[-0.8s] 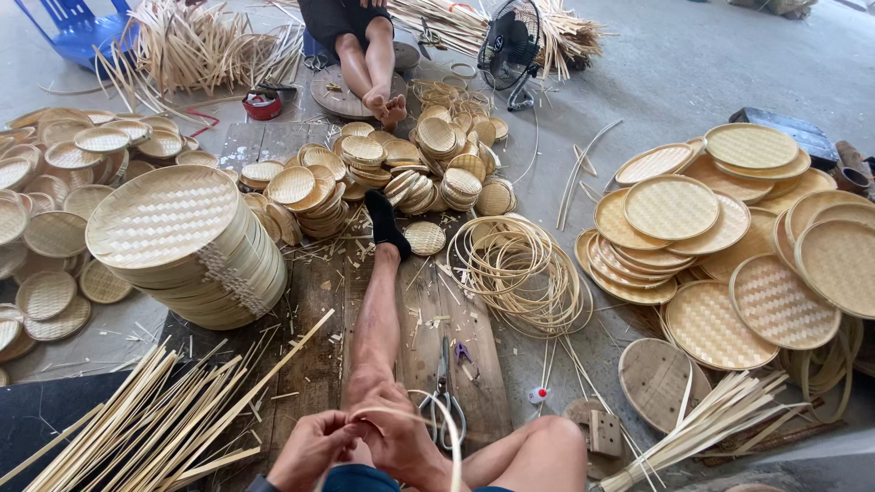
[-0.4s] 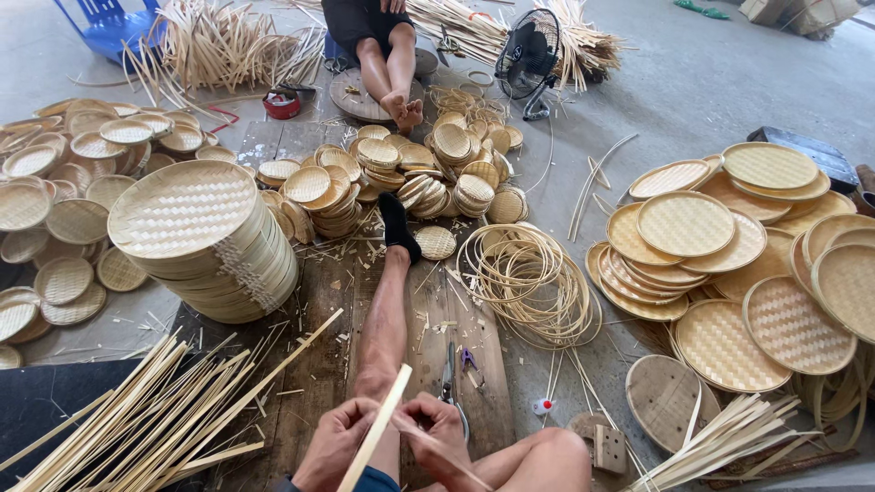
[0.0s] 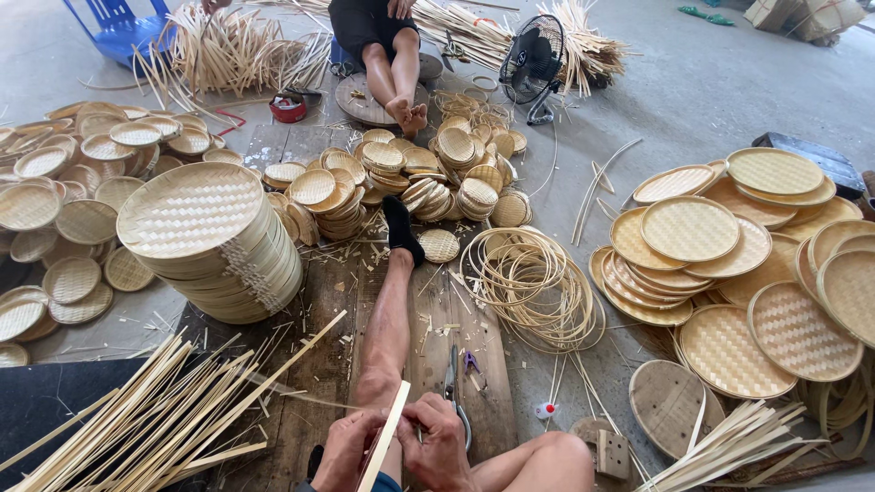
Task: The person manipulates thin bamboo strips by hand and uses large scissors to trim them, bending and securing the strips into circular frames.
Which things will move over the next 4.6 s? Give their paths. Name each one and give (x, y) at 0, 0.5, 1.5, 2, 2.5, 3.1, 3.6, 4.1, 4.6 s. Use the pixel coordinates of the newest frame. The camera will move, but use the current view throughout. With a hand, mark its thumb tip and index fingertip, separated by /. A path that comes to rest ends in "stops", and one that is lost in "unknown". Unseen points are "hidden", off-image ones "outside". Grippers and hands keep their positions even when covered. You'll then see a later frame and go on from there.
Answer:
bamboo strip hoop: (387, 435) (383, 395) (402, 357) (513, 408) (424, 398) (420, 439) (410, 456) (440, 467) (432, 426)
thin bamboo binding strip: (321, 400) (474, 386) (410, 400) (478, 380) (457, 376) hidden hidden hidden hidden
left hand: (379, 412)/(386, 426) (323, 351)/(320, 353) (371, 372)/(372, 361) (475, 433)/(464, 444) (394, 377)/(399, 374) (393, 355)/(403, 359) (393, 340)/(399, 374) (415, 363)/(419, 393) (362, 377)/(371, 385)
right hand: (399, 422)/(399, 416) (470, 390)/(462, 382) (442, 426)/(441, 444) (491, 303)/(493, 330) (477, 378)/(469, 401) (415, 343)/(398, 323) (392, 372)/(393, 359) (423, 373)/(444, 371) (488, 364)/(489, 373)

